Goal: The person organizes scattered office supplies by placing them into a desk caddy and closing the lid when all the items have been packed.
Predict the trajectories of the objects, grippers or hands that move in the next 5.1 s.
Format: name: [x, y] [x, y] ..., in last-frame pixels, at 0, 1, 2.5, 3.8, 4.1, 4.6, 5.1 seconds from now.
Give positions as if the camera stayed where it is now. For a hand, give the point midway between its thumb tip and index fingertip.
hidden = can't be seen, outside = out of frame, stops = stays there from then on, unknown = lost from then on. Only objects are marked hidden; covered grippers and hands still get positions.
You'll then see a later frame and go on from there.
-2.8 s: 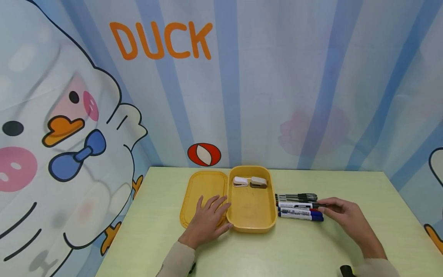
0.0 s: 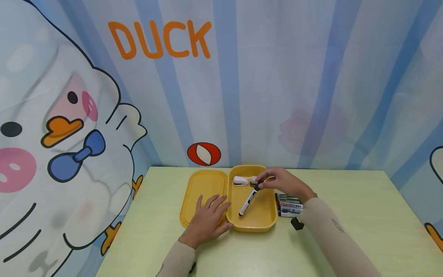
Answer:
white marker with black cap: [248, 201] [236, 205] stops
right hand: [254, 180] [235, 180] [235, 188] [258, 185] [276, 190] [296, 201] [306, 208]

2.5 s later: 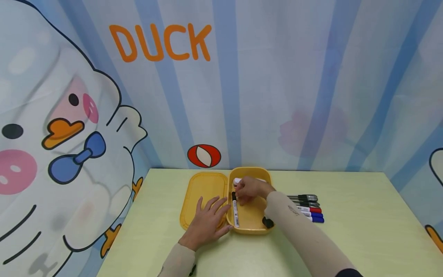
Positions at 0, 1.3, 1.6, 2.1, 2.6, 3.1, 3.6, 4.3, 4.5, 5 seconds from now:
white marker with blue cap: [313, 219] [313, 219] [313, 219] [313, 219] [313, 219] [313, 219] [313, 219] [313, 219] [302, 218] [302, 220]
right hand: [235, 190] [258, 187] [276, 192] [296, 203] [306, 210] [310, 212] [311, 213] [311, 213] [311, 213] [313, 217]

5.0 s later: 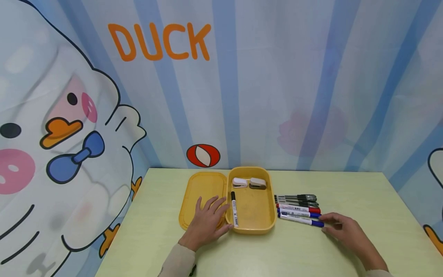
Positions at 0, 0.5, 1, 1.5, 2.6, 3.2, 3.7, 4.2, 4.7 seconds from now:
white marker with blue cap: [301, 220] [300, 221] [301, 220] [302, 219] [301, 206] [292, 195] [280, 192] [270, 193] [262, 196]
right hand: [312, 217] [310, 220] [311, 217] [311, 212] [313, 197] [304, 186] [291, 181] [279, 179] [268, 180]

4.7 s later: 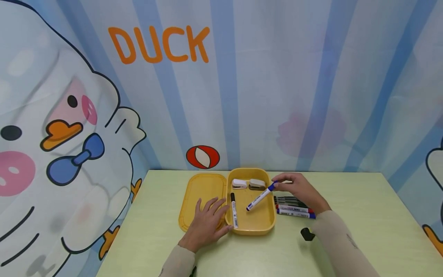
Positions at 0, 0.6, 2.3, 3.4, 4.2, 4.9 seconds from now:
white marker with blue cap: [261, 197] [253, 205] [240, 209] stops
right hand: [268, 181] [256, 182] [237, 184] [237, 187] [248, 181] [271, 191]

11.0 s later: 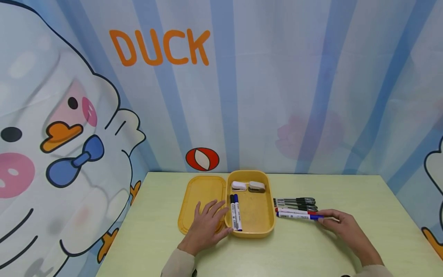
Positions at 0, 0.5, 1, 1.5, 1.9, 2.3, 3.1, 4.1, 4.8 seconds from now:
white marker with blue cap: [300, 216] [300, 215] [302, 216] [303, 215] [303, 212] [297, 206] [286, 200] [266, 201] [256, 204]
right hand: [309, 209] [309, 207] [310, 205] [313, 202] [313, 197] [308, 191] [295, 183] [272, 179] [259, 182]

